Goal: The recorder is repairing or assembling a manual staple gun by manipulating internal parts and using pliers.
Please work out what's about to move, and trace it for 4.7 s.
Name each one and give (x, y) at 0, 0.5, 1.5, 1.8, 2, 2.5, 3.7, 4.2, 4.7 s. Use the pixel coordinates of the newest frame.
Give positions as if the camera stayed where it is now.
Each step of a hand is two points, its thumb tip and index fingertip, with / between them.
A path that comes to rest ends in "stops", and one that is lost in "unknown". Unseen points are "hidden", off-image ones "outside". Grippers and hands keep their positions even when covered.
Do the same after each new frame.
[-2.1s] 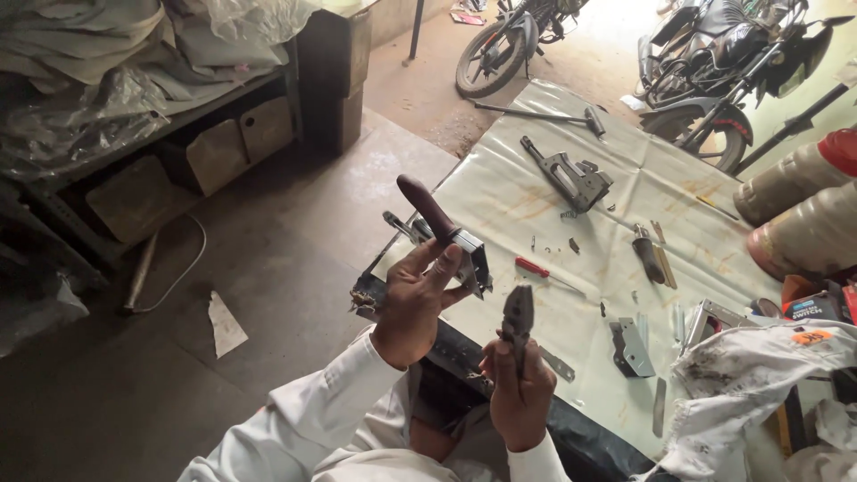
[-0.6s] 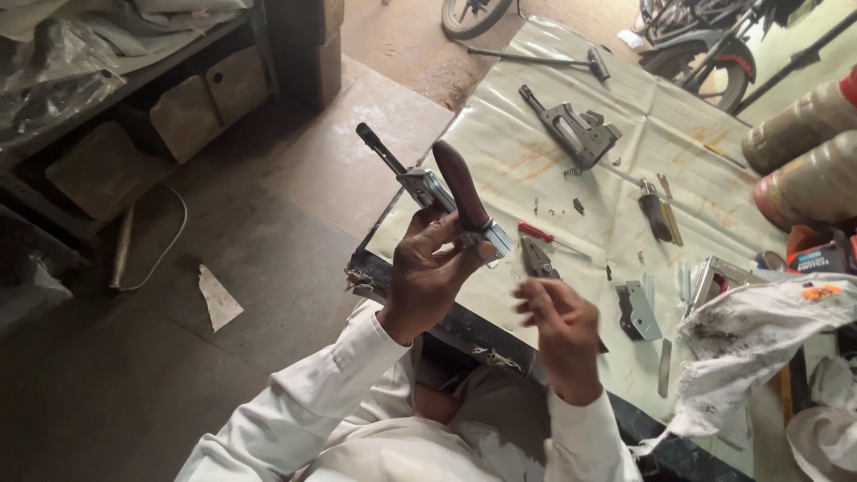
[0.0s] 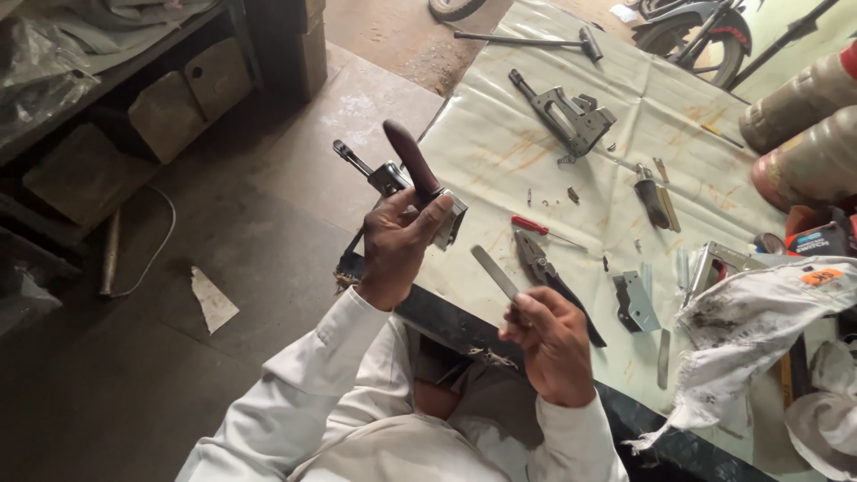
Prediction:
silver staple gun body: (408, 197) (449, 214) (449, 221) stops
stack of flat metal spring strips: (499, 278) (560, 289) (487, 288) (488, 289) (486, 292) (490, 293) (492, 292) (489, 309) (494, 303)
dark curved staple gun lever: (411, 158) (492, 233) stops
left hand: (446, 202)/(448, 200) (493, 264)/(464, 247) (489, 293)/(500, 289) (493, 296)/(500, 289) (490, 294)/(497, 292) (490, 294)/(498, 290) (495, 287)/(504, 271) (486, 280)/(491, 263) (492, 283)/(494, 257)
right hand: (526, 297)/(517, 302) (585, 321)/(571, 326) (505, 326)/(488, 327) (507, 316)/(504, 309) (501, 307)/(501, 297) (527, 282)/(525, 270) (497, 319)/(498, 300) (487, 346)/(496, 315) (493, 344)/(501, 324)

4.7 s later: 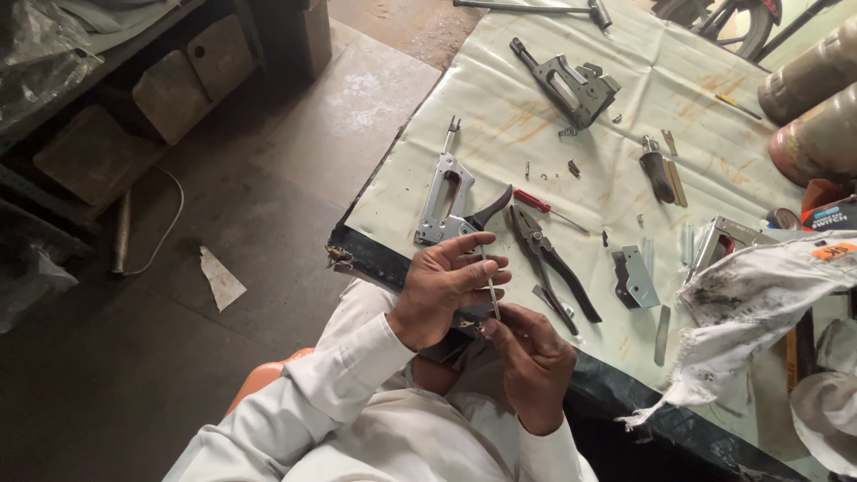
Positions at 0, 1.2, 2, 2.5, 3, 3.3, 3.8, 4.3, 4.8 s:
stack of flat metal spring strips: (490, 284) (486, 276) (480, 259) (439, 232) (434, 230) (440, 232) (456, 245) (498, 250) (535, 251)
left hand: (487, 264)/(491, 238) (478, 251)/(483, 236) (466, 241)/(467, 226) (426, 217)/(413, 193) (425, 216)/(412, 191) (435, 221)/(427, 192) (439, 219)/(444, 202) (425, 180)/(411, 172) (451, 194)/(432, 180)
right hand: (489, 326)/(497, 306) (505, 313)/(501, 299) (494, 290)/(508, 276) (457, 261)/(464, 250) (455, 260)/(459, 252) (469, 265)/(467, 252) (487, 270)/(479, 263) (525, 276)/(517, 271) (560, 282)/(552, 277)

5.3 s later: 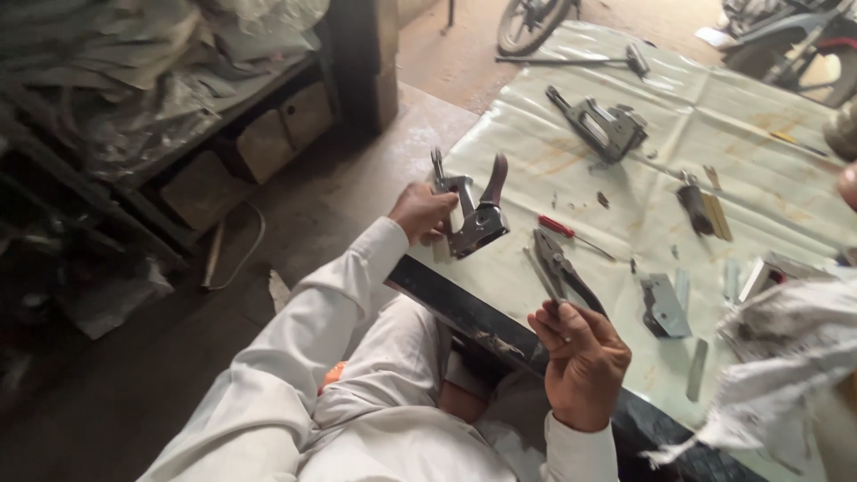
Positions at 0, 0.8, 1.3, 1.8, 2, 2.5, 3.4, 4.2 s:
silver staple gun body: (465, 214) (436, 190) (437, 190) (445, 192) (447, 194) (444, 192) (458, 187) (454, 191)
stack of flat metal spring strips: (553, 281) (470, 239) (473, 232) (464, 228) (462, 225) (456, 228) (463, 219) (462, 218)
dark curved staple gun lever: (495, 181) (431, 141) (431, 140) (442, 133) (442, 132) (437, 129) (467, 125) (459, 129)
left hand: (457, 195)/(451, 209) (432, 175)/(439, 193) (427, 171)/(439, 189) (431, 168)/(441, 184) (431, 168)/(442, 181) (430, 167)/(442, 178) (447, 175)/(447, 194) (448, 174)/(455, 191)
right hand: (572, 309)/(565, 303) (485, 264)/(490, 251) (477, 255)/(482, 240) (466, 251)/(469, 235) (461, 249)/(464, 233) (456, 261)/(457, 234) (478, 255)/(468, 219) (464, 231)/(463, 211)

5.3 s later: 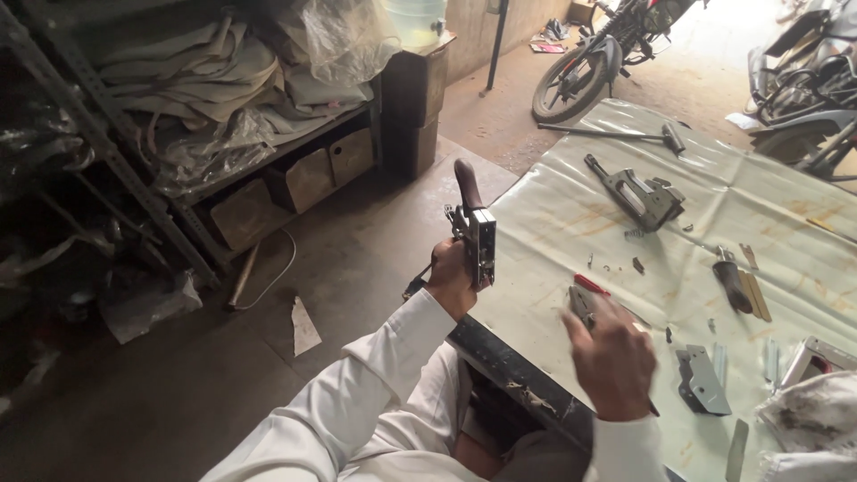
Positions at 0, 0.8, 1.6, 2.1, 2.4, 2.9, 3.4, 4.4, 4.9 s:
silver staple gun body: (475, 246) (489, 244) (481, 238) (482, 239) (478, 236) (493, 239) (480, 233) (492, 237) (497, 240)
dark-handled pliers: (600, 335) (538, 342) (503, 324) (518, 321) (542, 313) (572, 314) stops
dark curved staple gun lever: (467, 186) (478, 188) (467, 184) (468, 184) (464, 180) (487, 186) (472, 193) (498, 190) (506, 194)
left hand: (477, 236)/(479, 243) (485, 237)/(487, 237) (486, 236)/(486, 241) (476, 233)/(485, 235) (472, 235)/(483, 234) (488, 234)/(492, 237) (476, 223)/(478, 238) (493, 242)/(491, 246) (496, 237)/(495, 245)
right hand: (565, 312)/(587, 295) (527, 347)/(533, 325) (505, 323)/(514, 301) (501, 318)/(508, 305) (534, 328)/(544, 315) (507, 279)/(508, 259) (519, 291)/(515, 269) (517, 276)/(501, 256) (504, 273)/(499, 260)

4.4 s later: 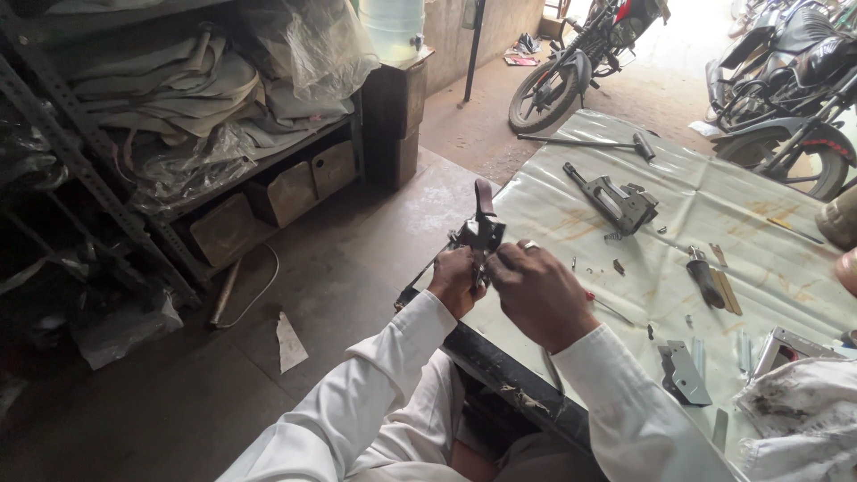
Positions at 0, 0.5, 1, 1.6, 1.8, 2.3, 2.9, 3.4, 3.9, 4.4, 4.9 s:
silver staple gun body: (478, 245) (484, 248) (483, 247) (483, 249) (482, 249) (476, 252) (477, 260) (464, 248) (476, 257) (465, 268) (478, 273)
stack of flat metal spring strips: (485, 268) (489, 272) (488, 274) (492, 279) (495, 281) (493, 293) (490, 308) (542, 339) (626, 355) stops
red-handled screwdriver: (593, 299) (593, 299) (593, 299) (593, 299) (593, 299) (593, 299) (593, 299) (593, 299) (593, 299) (601, 278) (578, 325)
dark curved staple gun lever: (483, 198) (491, 202) (488, 202) (483, 195) (483, 193) (479, 201) (473, 214) (459, 207) (488, 219) (494, 255) hidden
left hand: (479, 250)/(478, 254) (483, 244)/(482, 253) (481, 248)/(483, 256) (477, 236)/(482, 246) (475, 235)/(483, 243) (463, 241)/(471, 241) (472, 245)/(479, 248) (454, 240)/(467, 239) (463, 236)/(474, 242) (459, 243)/(436, 230) (523, 262)/(512, 228)
right hand: (507, 283)/(491, 264) (494, 281)/(489, 268) (494, 272)/(493, 259) (493, 282)/(499, 270) (494, 288)/(498, 276) (492, 293)/(495, 281) (494, 295)/(488, 307) (556, 331)/(550, 341) (633, 341)/(639, 352) (601, 287)/(603, 276) (573, 322)/(586, 322)

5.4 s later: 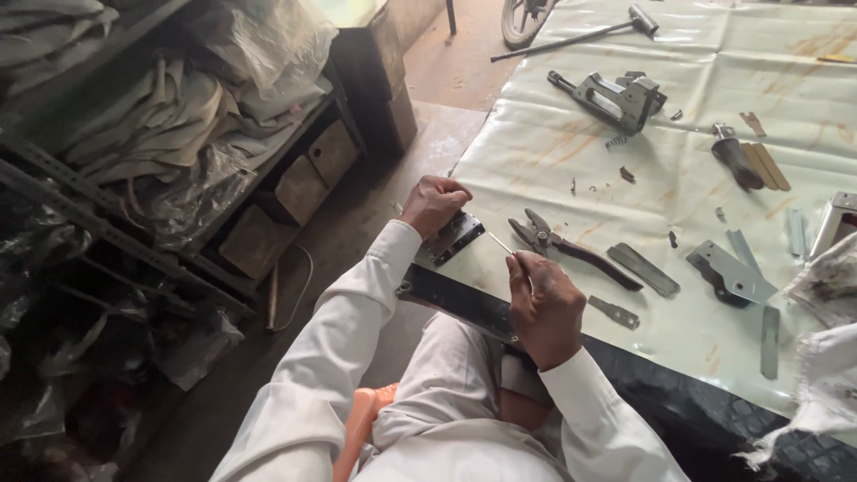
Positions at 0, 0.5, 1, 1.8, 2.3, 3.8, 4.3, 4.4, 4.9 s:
silver staple gun body: (446, 233) (444, 230) (443, 232) (440, 243) (439, 243) (494, 259) (494, 253) (492, 254) (484, 257)
red-handled screwdriver: (520, 261) (504, 232) (508, 219) (495, 238) (488, 241) (607, 241) stops
dark curved staple gun lever: hidden hidden hidden hidden hidden (489, 208) (460, 177) (474, 181) (487, 213)
left hand: (463, 196)/(468, 196) (459, 195)/(462, 196) (459, 198)/(463, 200) (462, 207)/(464, 208) (463, 208)/(466, 207) (501, 194)/(506, 172) (467, 160)/(440, 128) (478, 149)/(452, 120) (488, 177)/(475, 154)
right hand: (512, 260)/(519, 254) (498, 234)/(504, 229) (496, 218)/(500, 215) (504, 248)/(498, 248) (472, 253)/(503, 254) (518, 262)/(526, 247) (521, 263)/(528, 244) (522, 263)/(528, 247) (506, 274)/(522, 253)

